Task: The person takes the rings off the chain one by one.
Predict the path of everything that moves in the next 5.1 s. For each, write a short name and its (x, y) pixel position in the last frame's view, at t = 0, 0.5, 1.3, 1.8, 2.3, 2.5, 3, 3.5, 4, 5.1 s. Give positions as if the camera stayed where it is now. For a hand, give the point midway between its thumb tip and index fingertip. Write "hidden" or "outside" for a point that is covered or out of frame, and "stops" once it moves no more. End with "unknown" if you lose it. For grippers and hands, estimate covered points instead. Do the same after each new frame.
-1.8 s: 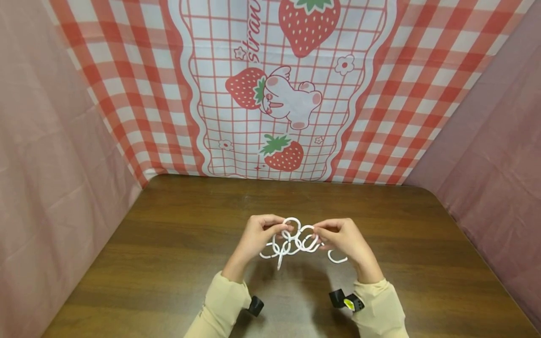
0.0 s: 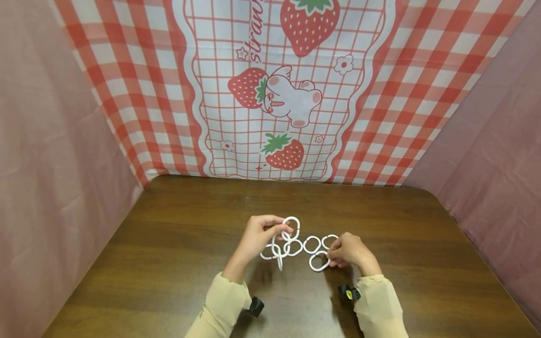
white plastic ring: (291, 227) (293, 222) (296, 223) (299, 234) (303, 234) (304, 232) (310, 221) (315, 219) (315, 217) (311, 219)
white plastic ring: (281, 244) (285, 240) (287, 239) (287, 250) (294, 252) (299, 249) (301, 235) (299, 229) (296, 225) (296, 223)
white plastic ring: (280, 259) (283, 255) (285, 255) (283, 265) (293, 266) (298, 263) (300, 246) (296, 247) (295, 243) (295, 241)
left hand: (293, 225) (296, 220) (299, 220) (303, 231) (305, 234) (307, 239) (306, 237) (301, 229) (298, 225) (298, 224)
right hand: (332, 257) (334, 250) (323, 219) (308, 225) (311, 225) (314, 222) (325, 214) (329, 212) (330, 216) (319, 220)

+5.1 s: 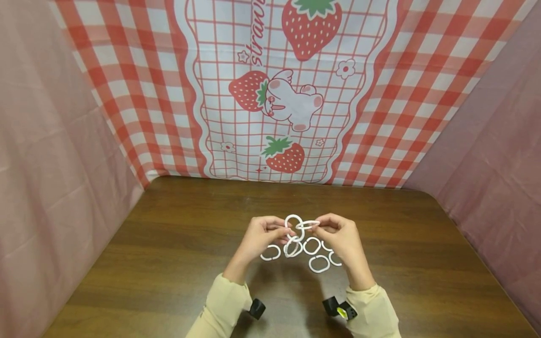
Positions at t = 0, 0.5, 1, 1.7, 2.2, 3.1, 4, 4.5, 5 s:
white plastic ring: (309, 224) (308, 225) (312, 224) (313, 216) (309, 222) (302, 243) (297, 262) stops
white plastic ring: (294, 228) (294, 228) (293, 228) (291, 223) (287, 219) (287, 219) (287, 219) (287, 219) (292, 226)
white plastic ring: (292, 246) (292, 245) (291, 245) (286, 239) (285, 237) (286, 236) (283, 235) (285, 236) (288, 243)
left hand: (296, 229) (296, 229) (296, 228) (292, 224) (288, 220) (288, 219) (288, 220) (288, 220) (292, 224)
right hand: (317, 225) (317, 225) (320, 224) (326, 219) (324, 223) (315, 241) (312, 259) (312, 245) (314, 229)

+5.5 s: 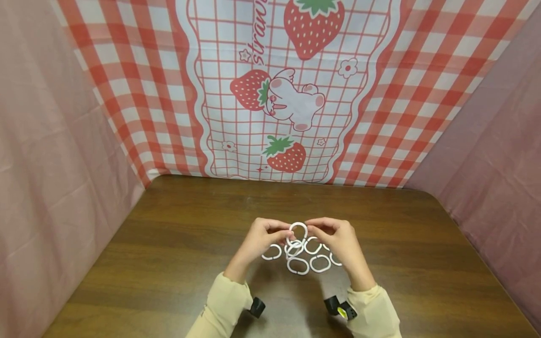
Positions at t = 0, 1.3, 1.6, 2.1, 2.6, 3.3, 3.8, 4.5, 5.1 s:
white plastic ring: (298, 234) (301, 236) (305, 229) (310, 224) (314, 223) (307, 222) stops
white plastic ring: (293, 248) (294, 248) (294, 243) (294, 235) (293, 227) (298, 229) (299, 228) (301, 229) (302, 234)
left hand: (298, 230) (311, 245) (308, 244) (303, 237) (293, 228) (298, 229) (300, 230) stops
right hand: (311, 225) (314, 227) (320, 223) (326, 219) (327, 219) (322, 222) stops

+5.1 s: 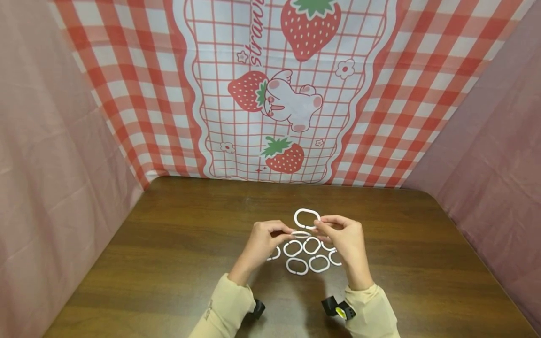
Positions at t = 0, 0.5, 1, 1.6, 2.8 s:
white plastic ring: (307, 219) (310, 217) (325, 226) (337, 236) (361, 254)
white plastic ring: (300, 234) (295, 232) (285, 235) (279, 257) (273, 267)
left hand: (300, 233) (294, 229) (283, 235) (280, 257) (271, 272)
right hand: (321, 221) (325, 218) (340, 225) (351, 235) (374, 252)

